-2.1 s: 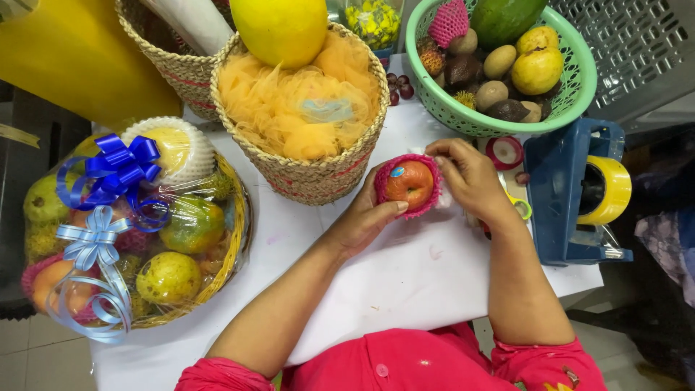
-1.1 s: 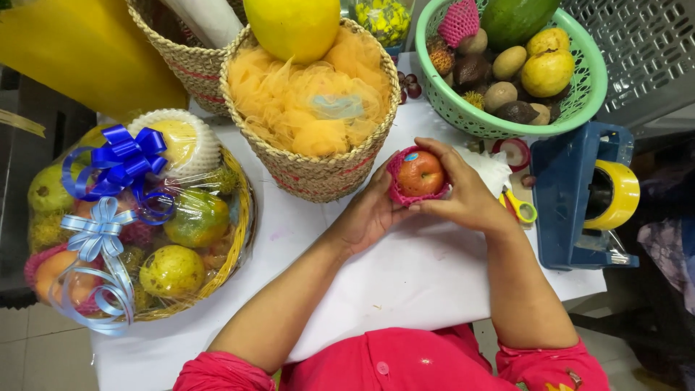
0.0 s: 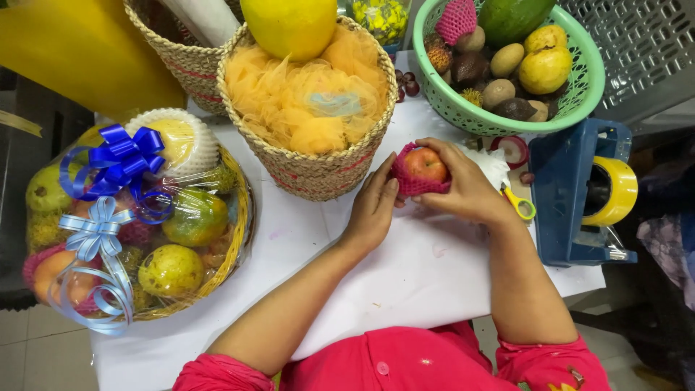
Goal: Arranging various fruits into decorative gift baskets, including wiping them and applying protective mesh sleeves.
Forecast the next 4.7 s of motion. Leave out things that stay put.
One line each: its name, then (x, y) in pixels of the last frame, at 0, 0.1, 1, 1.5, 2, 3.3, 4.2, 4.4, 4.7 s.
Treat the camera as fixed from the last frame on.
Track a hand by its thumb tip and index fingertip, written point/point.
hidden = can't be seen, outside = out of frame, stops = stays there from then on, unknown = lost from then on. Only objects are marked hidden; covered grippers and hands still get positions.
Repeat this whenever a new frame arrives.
red apple in pink mesh sleeve: (422, 171) (430, 169) (410, 184) (410, 185) (409, 186) (412, 175) (398, 192) (404, 190) (418, 187)
white tissue: (491, 166) (491, 166) (491, 166) (491, 166) (491, 166) (465, 177) (401, 166) (399, 165) (423, 157)
left hand: (393, 180)/(393, 153) (392, 180)/(397, 152) (413, 195)/(400, 160) (414, 190)/(399, 156) (404, 177)/(398, 156) (393, 172)/(399, 155) (392, 178)/(393, 156) (395, 175)/(395, 154) (399, 177)/(405, 156)
right hand: (421, 199)/(420, 142) (430, 185)/(427, 144) (441, 170)/(434, 156) (435, 170)/(434, 166) (426, 190)/(427, 159) (468, 191)/(469, 158) (407, 185)/(394, 168) (412, 175)/(396, 157) (442, 157)/(425, 151)

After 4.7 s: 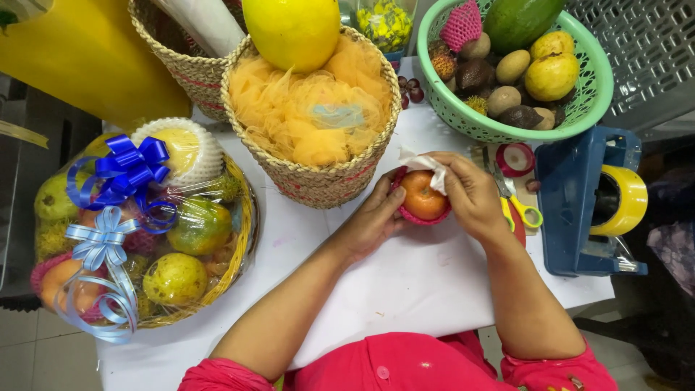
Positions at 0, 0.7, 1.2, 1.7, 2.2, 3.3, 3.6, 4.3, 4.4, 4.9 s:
red apple in pink mesh sleeve: (422, 195) (423, 191) (423, 186) (423, 190) (418, 194) (417, 197) (417, 194) (414, 189) (414, 188) (418, 182)
white tissue: (428, 168) (492, 185) stops
left hand: (403, 186)/(409, 164) (404, 187)/(403, 159) (402, 187)/(407, 152) (393, 180)/(406, 158) (395, 181)/(408, 163) (398, 197)/(408, 170) (396, 193)/(406, 170) (390, 180)/(400, 170) (391, 180)/(400, 170) (393, 186)/(402, 161)
right hand: (447, 167)/(429, 160) (451, 165)/(455, 150) (428, 200)/(429, 153) (430, 202)/(426, 153) (414, 226)/(412, 161) (440, 191)/(434, 164) (424, 235)/(422, 156) (411, 238)/(421, 153) (408, 234)/(419, 154) (421, 220)/(437, 139)

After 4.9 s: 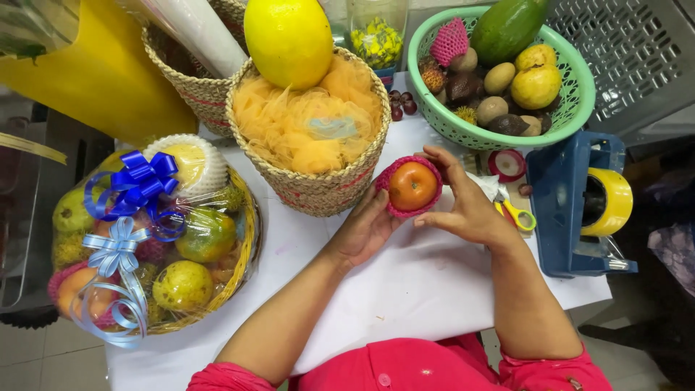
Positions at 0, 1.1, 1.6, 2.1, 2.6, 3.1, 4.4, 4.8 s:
red apple in pink mesh sleeve: (412, 186) (412, 196) (407, 196) (409, 196) (413, 192) (413, 198) (418, 199) (411, 192)
left hand: (388, 190)/(396, 167) (402, 217)/(406, 172) (387, 196)/(396, 171) (395, 200)/(401, 171) (399, 202)/(405, 174) (406, 208)/(410, 177) (414, 216)/(408, 179) (407, 204)/(404, 176)
right hand: (415, 222)/(427, 145) (420, 218)/(426, 155) (416, 216)/(420, 154) (418, 210)/(423, 157) (418, 211)/(423, 160) (434, 180)/(423, 161) (441, 171)/(422, 157) (427, 202)/(423, 150)

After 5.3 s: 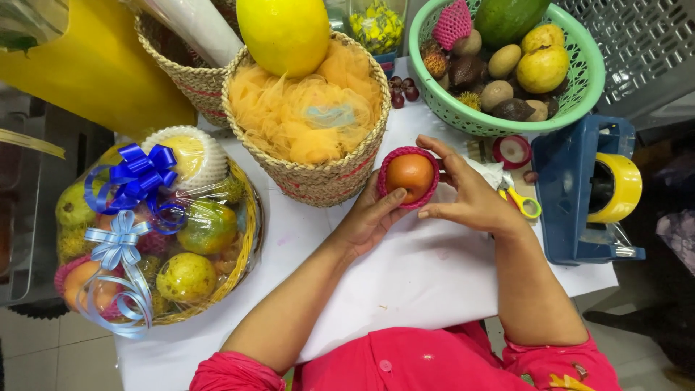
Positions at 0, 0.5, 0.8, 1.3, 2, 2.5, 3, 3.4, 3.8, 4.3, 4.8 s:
red apple in pink mesh sleeve: (409, 177) (415, 176) (413, 174) (457, 154) (338, 113) (307, 114) (308, 119) (310, 122) (317, 122) (316, 116) (318, 117)
left hand: (405, 188)/(402, 165) (398, 181)/(404, 164) (401, 182)/(405, 160) (433, 222)/(431, 189) (293, 145)/(265, 92) (283, 152)/(266, 100) (309, 152)/(272, 94) (317, 156)/(273, 92) (318, 158)/(282, 92) (313, 155)/(267, 89) (316, 153)/(279, 88)
right hand: (418, 217)/(422, 139) (410, 212)/(417, 142) (405, 213)/(414, 143) (436, 190)/(471, 116) (353, 156)/(329, 51) (325, 160)/(288, 65) (339, 167)/(292, 63) (333, 154)/(296, 75) (335, 156)/(307, 69) (339, 153)/(327, 48) (335, 157)/(325, 61)

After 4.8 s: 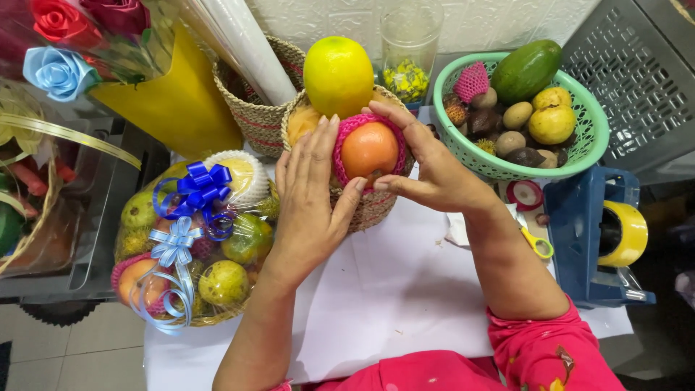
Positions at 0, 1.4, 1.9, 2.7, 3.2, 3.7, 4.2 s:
red apple in pink mesh sleeve: (369, 151) (379, 161) stops
yellow guava: (552, 124) (552, 124) (552, 124) (552, 124) (552, 124) (551, 128) (569, 110)
left hand: (360, 180)/(337, 127) (279, 292)/(187, 272) unknown

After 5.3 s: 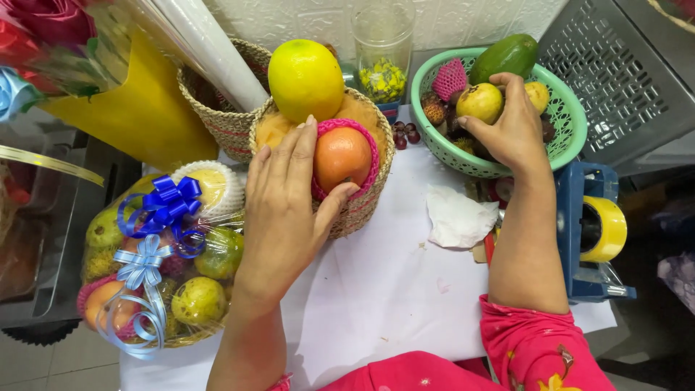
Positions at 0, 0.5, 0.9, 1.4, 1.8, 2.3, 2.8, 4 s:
yellow guava: (479, 104) (475, 106) (460, 109) (428, 116) (425, 108) (440, 114) (449, 205) (428, 214)
left hand: (353, 186)/(311, 122) (348, 185)/(320, 133) (349, 182)/(307, 119) (310, 172)/(274, 119) (326, 183)/(292, 128) (376, 232)/(368, 188) (437, 224)/(449, 185) (434, 243)/(409, 193)
right hand: (463, 120)/(493, 83) (458, 124)/(488, 84) (448, 134)/(471, 81) (417, 140)/(438, 82) (412, 134)/(430, 78) (428, 142)/(450, 85) (457, 232)/(450, 167) (429, 221)/(425, 192)

